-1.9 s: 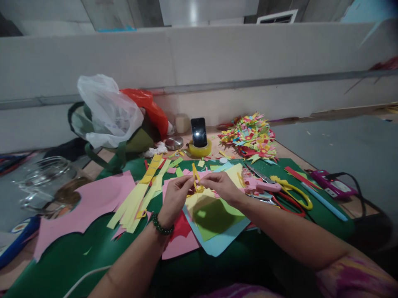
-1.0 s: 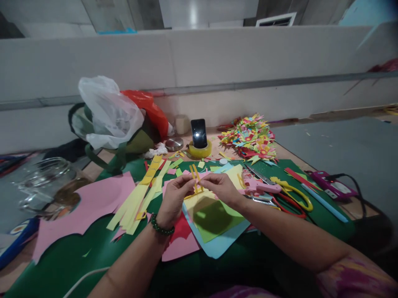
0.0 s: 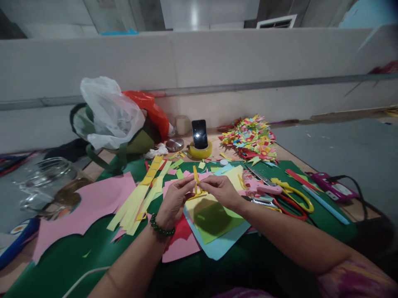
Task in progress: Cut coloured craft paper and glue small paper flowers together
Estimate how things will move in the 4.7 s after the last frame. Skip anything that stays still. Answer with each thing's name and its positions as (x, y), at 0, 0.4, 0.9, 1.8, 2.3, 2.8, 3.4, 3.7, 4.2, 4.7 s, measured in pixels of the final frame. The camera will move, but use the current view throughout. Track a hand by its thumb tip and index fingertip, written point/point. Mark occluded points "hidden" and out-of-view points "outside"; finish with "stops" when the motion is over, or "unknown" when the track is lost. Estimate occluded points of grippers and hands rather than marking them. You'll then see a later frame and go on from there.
thin folded yellow paper strip: (196, 177) (196, 179) (204, 187) (207, 195) (206, 195) (195, 171) (197, 168) (284, 160) (287, 174) (287, 173)
left hand: (202, 181)/(199, 178) (201, 182)/(198, 182) (207, 193)/(205, 196) (204, 197)/(203, 200) (204, 197)/(202, 199) (199, 178)/(197, 179) (177, 164)/(180, 167) (189, 170)/(189, 170) (196, 180)/(194, 179) unknown
right hand: (198, 185)/(196, 189) (198, 186)/(196, 191) (210, 181)/(210, 172) (214, 192)/(209, 183) (214, 194)/(209, 186) (206, 179)/(210, 175) (219, 178)/(220, 169) (307, 171)/(300, 165) (303, 178)/(296, 179) (306, 172)/(300, 168)

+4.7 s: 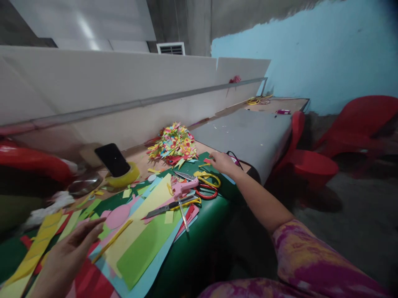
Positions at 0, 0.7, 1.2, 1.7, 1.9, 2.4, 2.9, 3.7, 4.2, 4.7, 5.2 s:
pink glue gun: (182, 188) (182, 188) (182, 188) (182, 188) (182, 188) (182, 188) (182, 188) (175, 186) (185, 167) (175, 192) (178, 192)
thin folded yellow paper strip: (204, 166) (213, 163) (205, 170) (203, 168) (203, 168) (203, 168) (203, 168) hidden hidden hidden hidden
pale yellow paper sheet: (143, 217) (143, 217) (143, 217) (143, 217) (143, 217) (143, 217) (143, 217) (153, 189) (166, 187) (148, 207) (148, 207)
right hand: (211, 161)/(209, 159) (218, 160)/(214, 155) (240, 169)/(236, 168) (249, 177)/(244, 176) (253, 182)/(245, 177) (224, 195)/(217, 194) (199, 192)/(195, 187) (187, 186)/(184, 183) (194, 175)/(192, 170) (190, 186)/(185, 185) (199, 174)/(199, 173)

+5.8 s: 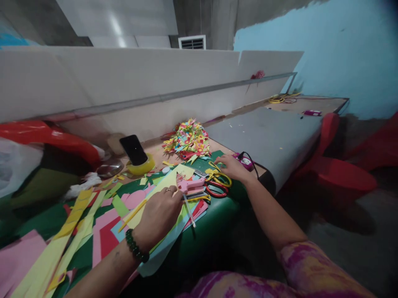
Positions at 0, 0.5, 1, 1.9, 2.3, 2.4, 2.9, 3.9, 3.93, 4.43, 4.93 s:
pink glue gun: (187, 185) (187, 185) (187, 185) (185, 186) (190, 173) (187, 179) (191, 182) stops
yellow utility knife: (196, 198) (196, 198) (196, 198) (196, 198) (196, 198) (196, 198) (196, 198) (162, 226) (162, 226) (170, 221) (170, 221)
narrow yellow paper strip: (133, 214) (133, 214) (133, 214) (133, 214) (133, 214) (133, 214) (117, 224) hidden hidden hidden hidden
light green paper sheet: (177, 217) (177, 217) (177, 217) (177, 217) (150, 245) (146, 251) (113, 271) stops
light blue paper sheet: (159, 257) (159, 257) (159, 257) (159, 257) (151, 266) (145, 275) (129, 286) stops
small yellow paper square: (179, 210) (179, 210) (179, 210) (179, 210) (179, 210) (179, 210) (179, 210) (164, 231) (164, 231) hidden hidden
left hand: (178, 202)/(179, 200) (160, 242)/(158, 238) (113, 273)/(119, 269) (167, 252)/(165, 237) (132, 289)/(139, 269) (122, 279)/(126, 266) (101, 228)/(108, 233) (92, 261)/(98, 249) (96, 252)/(100, 241) (111, 225)/(118, 224) outside
right hand: (220, 167)/(214, 165) (221, 163)/(221, 164) (226, 157)/(225, 153) (193, 185)/(193, 186) (197, 175)/(194, 172) (194, 178)/(192, 177) (197, 181)/(195, 178) (166, 230)/(162, 233) (166, 230)/(162, 232) (149, 189)/(148, 187) (183, 206)/(190, 202)

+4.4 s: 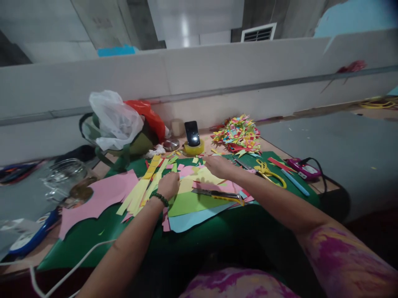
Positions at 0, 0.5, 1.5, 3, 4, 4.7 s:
yellow utility knife: (218, 195) (218, 195) (233, 179) (236, 173) (260, 175) (256, 185)
left hand: (176, 180)/(178, 182) (126, 236)/(125, 247) (193, 223)/(192, 213) (195, 175)/(202, 174) unknown
right hand: (207, 163)/(204, 162) (231, 187)/(237, 186) (241, 189)/(241, 185) (236, 181)/(239, 178) (264, 189)/(264, 187) (261, 198)/(259, 195)

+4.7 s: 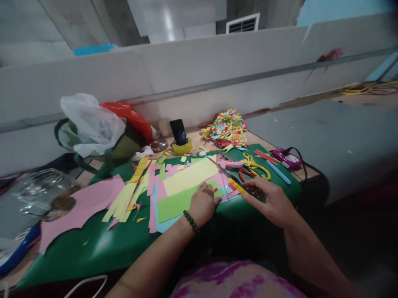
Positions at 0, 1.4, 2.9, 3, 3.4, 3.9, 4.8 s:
pink glue gun: (228, 164) (228, 164) (241, 144) (254, 138) (237, 151) (217, 163) (218, 169)
yellow utility knife: (231, 180) (205, 173) (222, 180) stops
light green paper sheet: (178, 203) (199, 193) (169, 199) stops
light blue paper sheet: (167, 224) (201, 207) (157, 193) stops
left hand: (219, 197)/(214, 194) (200, 221)/(195, 182) (193, 204)/(194, 189) (193, 204)/(194, 189) (210, 178)/(208, 170) (222, 169)/(221, 176) (221, 172)/(218, 182)
right hand: (242, 192)/(241, 189) (216, 186)/(217, 188) (241, 147)/(243, 152) (253, 138)/(254, 149) (243, 158)/(245, 157) (222, 171)/(223, 169) (224, 157)/(223, 162)

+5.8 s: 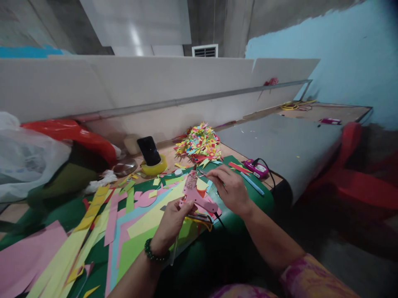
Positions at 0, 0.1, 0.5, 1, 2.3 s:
right hand: (211, 174)/(206, 177) (207, 177)/(202, 180) (201, 180)/(201, 183) (206, 171)/(206, 175) (202, 186)/(199, 187)

